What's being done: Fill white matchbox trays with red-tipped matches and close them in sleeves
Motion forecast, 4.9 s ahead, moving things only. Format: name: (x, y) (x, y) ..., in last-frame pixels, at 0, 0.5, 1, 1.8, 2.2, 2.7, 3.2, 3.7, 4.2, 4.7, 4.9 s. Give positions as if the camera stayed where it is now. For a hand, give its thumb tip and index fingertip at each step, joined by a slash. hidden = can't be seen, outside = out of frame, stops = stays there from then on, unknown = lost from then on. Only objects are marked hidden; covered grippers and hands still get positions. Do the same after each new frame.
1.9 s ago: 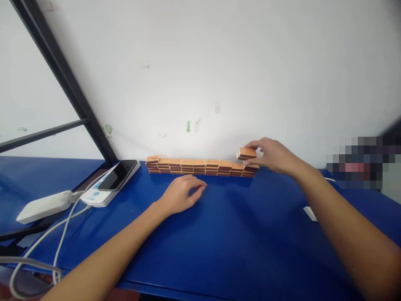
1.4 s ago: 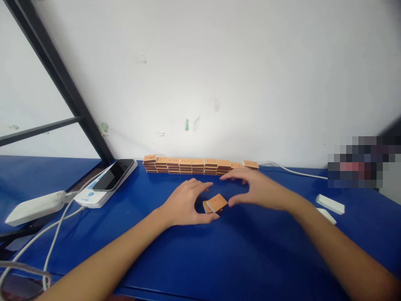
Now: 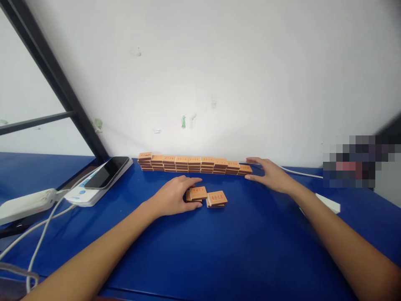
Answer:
orange matchbox sleeve: (217, 197) (217, 197) (217, 197) (217, 197) (217, 197) (212, 193) (203, 183) (201, 183) (216, 180) stops
orange matchbox sleeve: (245, 168) (247, 181) (215, 188) (214, 182) (217, 183) (212, 185) stops
orange matchbox sleeve: (244, 173) (245, 188) (236, 192) (236, 192) (236, 192) (236, 192) (236, 192) (236, 192) (236, 192) (240, 190) (232, 188)
white matchbox tray: hidden hidden hidden (201, 183) (177, 183) hidden hidden hidden (178, 183) stops
white matchbox tray: hidden hidden hidden hidden hidden hidden hidden (189, 184) (181, 187) (173, 197) hidden
bunch of red-tipped matches: hidden hidden hidden (201, 183) (177, 182) hidden hidden hidden hidden hidden hidden
left hand: (200, 206)/(202, 180) (204, 205)/(204, 180) (211, 201)/(209, 185) (204, 192)/(202, 176) (175, 187)/(175, 179) (210, 205)/(209, 188) (204, 193)/(205, 174) (200, 194)/(203, 166) (183, 193)/(192, 178) (178, 204)/(185, 190) (195, 193)/(196, 177)
right hand: (245, 175)/(244, 161) (249, 189)/(245, 178) (216, 195)/(214, 181) (218, 179)/(221, 184) (223, 177)/(225, 179) (216, 200)/(215, 191) (210, 186)/(211, 185) (216, 177)/(217, 185) (220, 176)/(227, 185) (247, 198)/(243, 189) (236, 196)/(233, 187)

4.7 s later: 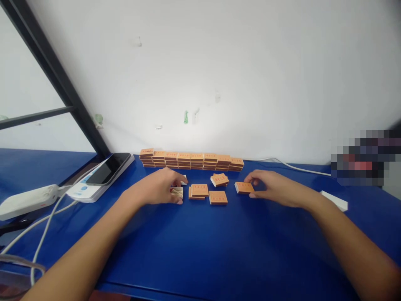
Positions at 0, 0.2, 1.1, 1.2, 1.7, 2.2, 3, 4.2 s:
orange matchbox sleeve: (218, 197) (218, 197) (218, 197) (218, 197) (218, 197) (218, 197) (215, 186) (244, 179)
orange matchbox sleeve: (244, 187) (237, 185) (211, 185) (213, 183) (243, 172) (243, 176) (245, 184) (245, 184)
white matchbox tray: hidden hidden (198, 187) (200, 185) (169, 183) (161, 191) stops
left hand: (181, 201)/(188, 186) (199, 189)/(199, 174) (213, 196)/(213, 176) (212, 198)/(212, 175) (174, 191)/(172, 181) (160, 198)/(161, 189) (212, 197)/(209, 183) (165, 192)/(168, 183)
right hand: (252, 195)/(247, 186) (241, 193)/(237, 183) (214, 188)/(218, 193) (215, 185)/(220, 192) (242, 172)/(253, 180) (229, 201)/(230, 193) (223, 194)/(224, 182) (237, 176)/(244, 182)

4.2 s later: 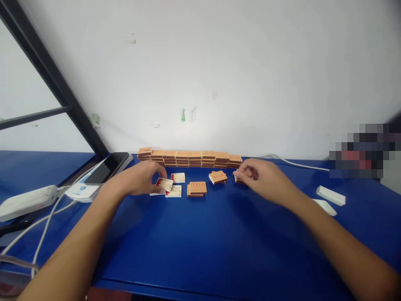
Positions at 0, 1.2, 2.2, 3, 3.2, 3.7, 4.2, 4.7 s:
orange matchbox sleeve: (197, 187) (209, 176) (246, 172) (265, 168) stops
orange matchbox sleeve: (219, 176) (219, 176) (219, 176) (219, 176) (219, 176) (221, 175) (293, 171) (285, 179)
orange matchbox sleeve: (241, 176) hidden (244, 178) (264, 173) stops
orange matchbox sleeve: (216, 181) (216, 181) (216, 181) (216, 181) (216, 181) (220, 180) (291, 177) (284, 184)
orange matchbox sleeve: (240, 181) hidden (243, 183) (262, 176) stops
white matchbox tray: hidden (194, 181) (170, 179) (171, 179) (171, 179) (173, 175) (174, 174) (177, 173)
bunch of red-tipped matches: hidden (194, 180) (170, 178) (171, 178) (171, 178) (173, 174) (174, 173) (177, 173)
left hand: (163, 190)/(165, 181) (198, 188)/(196, 177) (169, 185)/(170, 179) (170, 185)/(170, 179) (170, 184)/(170, 179) (171, 181)/(172, 176) (173, 180)/(174, 174) (176, 180)/(178, 172)
right hand: (234, 173)/(241, 179) (222, 171)/(227, 178) (246, 174)/(247, 170) (259, 178)/(258, 167) (246, 173)/(247, 161) (218, 183)/(216, 174) (286, 178)/(286, 167) (222, 183)/(221, 173)

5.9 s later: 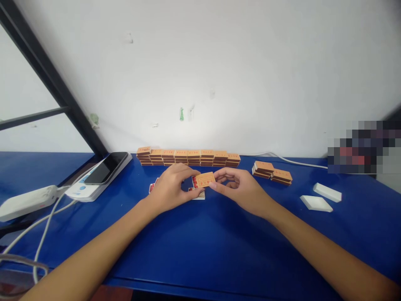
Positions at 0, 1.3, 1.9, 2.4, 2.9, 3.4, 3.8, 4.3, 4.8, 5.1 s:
orange matchbox sleeve: (206, 180) (284, 171) stops
white matchbox tray: (198, 195) hidden hidden (194, 192) (194, 192) (194, 191) (196, 189) (194, 179) (195, 179) (194, 175)
white matchbox tray: (195, 181) (215, 214) (215, 206) (216, 194) (213, 180) (212, 181) (237, 170) (235, 171) (236, 174) (238, 173)
bunch of red-tipped matches: hidden (215, 213) (215, 205) (216, 193) (214, 188) (213, 184) (212, 181) stops
bunch of red-tipped matches: hidden hidden hidden (194, 192) (194, 191) (194, 190) (196, 188) (196, 186) (195, 184) (195, 182)
left hand: (204, 188)/(202, 177) (221, 227)/(221, 207) (214, 214)/(211, 202) (202, 202)/(199, 183) (200, 200)/(197, 189) (199, 199)/(199, 186) (196, 194)/(199, 189) (196, 174)/(199, 169) (196, 186)/(198, 174) (195, 181)/(197, 168)
right hand: (209, 185)/(210, 181) (283, 171)/(286, 161) (217, 214)/(218, 204) (219, 197)/(213, 193) (217, 179)/(211, 173) (212, 185)/(207, 176) (235, 174)/(232, 165) (235, 174)/(231, 164) (236, 177)/(233, 168) (237, 176)/(235, 167)

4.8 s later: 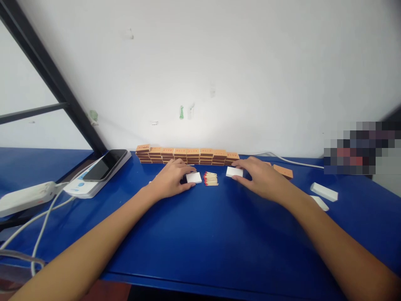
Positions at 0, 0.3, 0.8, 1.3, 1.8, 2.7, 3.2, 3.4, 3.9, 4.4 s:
white matchbox tray: (175, 173) (175, 173) (175, 173) (175, 173) (175, 173) hidden hidden hidden (176, 176) (205, 190)
white matchbox tray: (194, 177) (193, 173) (202, 178) (209, 181) (239, 172) (242, 173) (241, 171) stops
white matchbox tray: (235, 172) (236, 172) (240, 174) (212, 183) (237, 176) stops
bunch of red-tipped matches: (176, 174) (176, 174) (176, 174) (176, 174) (176, 174) hidden hidden hidden (177, 175) (205, 189)
left hand: (194, 184)/(197, 172) (193, 179)/(195, 166) (202, 183)/(207, 169) (209, 188)/(219, 172) (176, 161)/(176, 158) (190, 169)/(194, 168) (200, 184)/(200, 171) (193, 178)/(192, 166) (180, 179)/(177, 175) (209, 196)/(210, 178)
right hand: (234, 175)/(231, 166) (236, 175)/(233, 166) (238, 177)/(231, 172) (211, 182)/(210, 180) (241, 175)/(241, 177) (237, 173)/(238, 176) (244, 177)/(245, 174) (240, 175)/(241, 171) (238, 172)/(238, 173) (216, 197)/(208, 187)

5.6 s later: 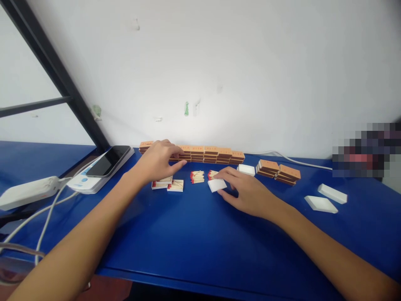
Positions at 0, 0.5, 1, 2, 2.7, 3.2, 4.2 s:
white matchbox tray: (217, 185) (221, 180) (253, 162) (244, 170) hidden hidden hidden
white matchbox tray: (165, 180) (165, 180) (165, 180) (165, 180) (182, 179) (200, 192) (199, 181)
left hand: (187, 162)/(184, 159) (217, 199)/(214, 163) (219, 190)/(220, 164) (175, 176)/(171, 165) (190, 188)/(187, 182) (205, 196)/(209, 186) (205, 187)/(204, 174)
right hand: (222, 188)/(214, 181) (223, 185)/(219, 175) (250, 167)/(251, 159) (249, 167)/(249, 172) (238, 174)/(237, 179) stops

